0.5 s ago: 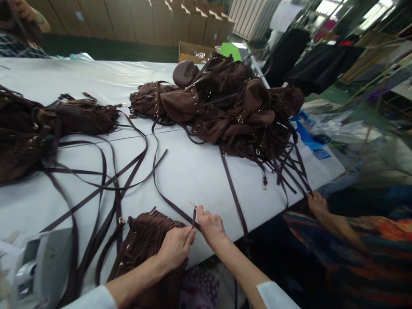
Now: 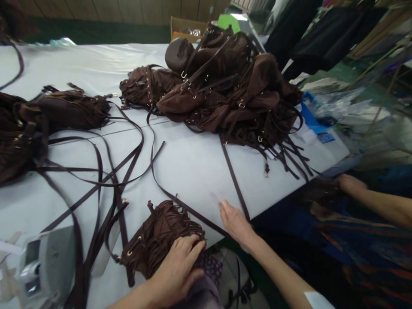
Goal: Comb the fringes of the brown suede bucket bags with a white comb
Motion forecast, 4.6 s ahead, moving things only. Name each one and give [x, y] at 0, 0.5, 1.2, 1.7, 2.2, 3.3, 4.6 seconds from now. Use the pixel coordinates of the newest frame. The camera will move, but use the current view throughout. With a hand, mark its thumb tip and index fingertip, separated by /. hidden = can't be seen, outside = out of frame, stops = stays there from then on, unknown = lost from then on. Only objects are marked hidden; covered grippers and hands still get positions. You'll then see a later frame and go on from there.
white comb: [227, 212] [206, 232] [211, 229] [216, 217] [203, 231] [218, 221] [197, 231]
brown suede fringed bucket bag: [161, 242] [163, 239] [159, 248] [165, 236] [155, 247] [148, 247] [164, 233]
left hand: [197, 268]/[207, 245] [170, 272]/[184, 250] [165, 287]/[177, 274] [204, 221]/[206, 226] [188, 233]/[190, 243] [176, 242]/[171, 257] [189, 243]/[197, 236]
right hand: [222, 208]/[219, 208] [213, 239]/[204, 227] [210, 231]/[204, 219] [214, 217]/[209, 206] [205, 228]/[199, 219] [217, 218]/[210, 215] [203, 227]/[192, 215]

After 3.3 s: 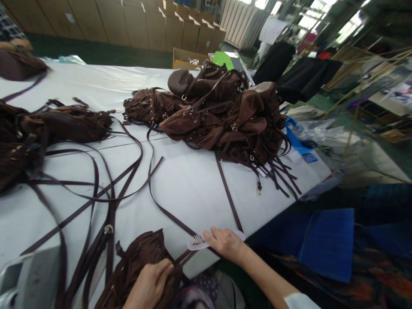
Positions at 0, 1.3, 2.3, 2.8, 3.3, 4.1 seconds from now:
white comb: [212, 240] [192, 252] [205, 245] [225, 245] [173, 265] [193, 244]
brown suede fringed bucket bag: [142, 270] [158, 254] [129, 289] [129, 287] [129, 286] [142, 272]
left hand: [171, 264]/[164, 281] [183, 266]/[192, 257] outside unknown
right hand: [212, 238]/[205, 234] [198, 247]/[188, 235] [209, 249]/[200, 239] [216, 231]/[210, 237] [183, 274]/[174, 260] [207, 253]/[200, 240]

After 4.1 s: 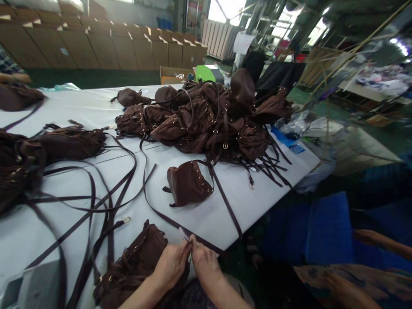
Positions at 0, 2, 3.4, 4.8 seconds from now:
white comb: [189, 241] [162, 271] [155, 265] [175, 271]
brown suede fringed bucket bag: [138, 268] [137, 289] [144, 274] [143, 305]
left hand: [188, 245]/[191, 255] outside [134, 266]/[133, 265] [150, 269]/[144, 269]
right hand: [203, 248]/[195, 236] [164, 270]/[164, 279] [148, 279]/[142, 286] [169, 278]/[155, 286]

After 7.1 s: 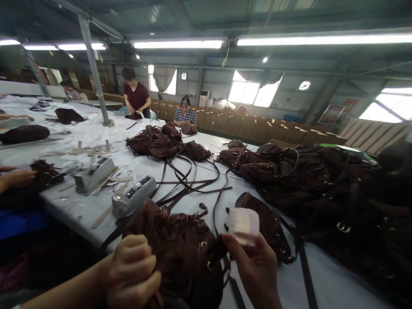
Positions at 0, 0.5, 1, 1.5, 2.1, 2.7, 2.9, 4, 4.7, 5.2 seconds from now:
white comb: [245, 233] [226, 227] [223, 222] [229, 257] [243, 262] [259, 268] [237, 275] [220, 264] [221, 269] [222, 272]
brown suede fringed bucket bag: [177, 256] [183, 245] [186, 243] [182, 244] [189, 237] [186, 227] [182, 234] [176, 222] [175, 211] [166, 221]
left hand: [164, 264]/[163, 258] [154, 230]/[162, 213] [193, 231]/[188, 232] [203, 225]/[199, 227] [206, 213]/[201, 219] [200, 238]/[200, 225] [179, 245]/[196, 229] [179, 196]/[175, 195] [175, 191]/[167, 193] [186, 238]/[183, 231]
right hand: [219, 229]/[222, 224] [217, 217]/[221, 215] [222, 224]/[224, 231] [207, 247]/[198, 243] unknown

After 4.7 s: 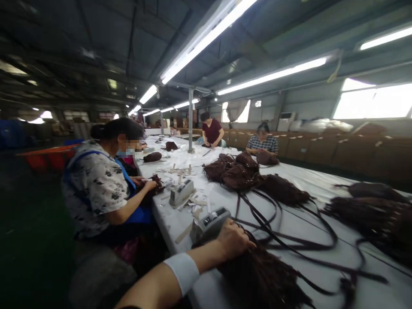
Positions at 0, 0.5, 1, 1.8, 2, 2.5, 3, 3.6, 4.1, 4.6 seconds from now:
brown suede fringed bucket bag: [257, 276] [243, 283] [242, 297] outside outside outside outside outside outside outside
left hand: [257, 245]/[244, 241] outside outside outside outside [248, 308]/outside [258, 301]/[253, 294] [248, 252]/[238, 273] [269, 272]/[254, 290] outside

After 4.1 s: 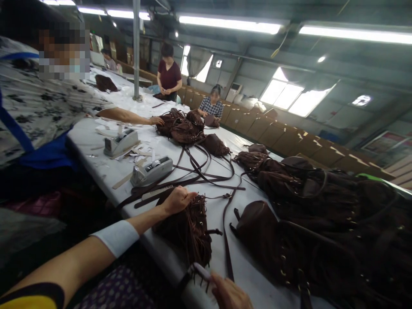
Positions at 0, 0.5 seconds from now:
left hand: [197, 192]/[185, 204] [166, 252]/[176, 264]
right hand: [221, 285]/[209, 272] [227, 300]/[214, 286]

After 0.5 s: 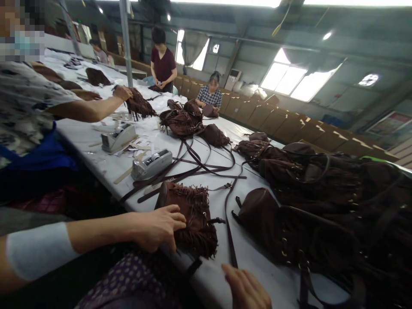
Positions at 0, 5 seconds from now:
brown suede fringed bucket bag: [187, 219] [174, 225]
left hand: [170, 240]/[180, 250] [150, 203]/[151, 199]
right hand: [230, 281]/[218, 269] [237, 247]/[232, 253]

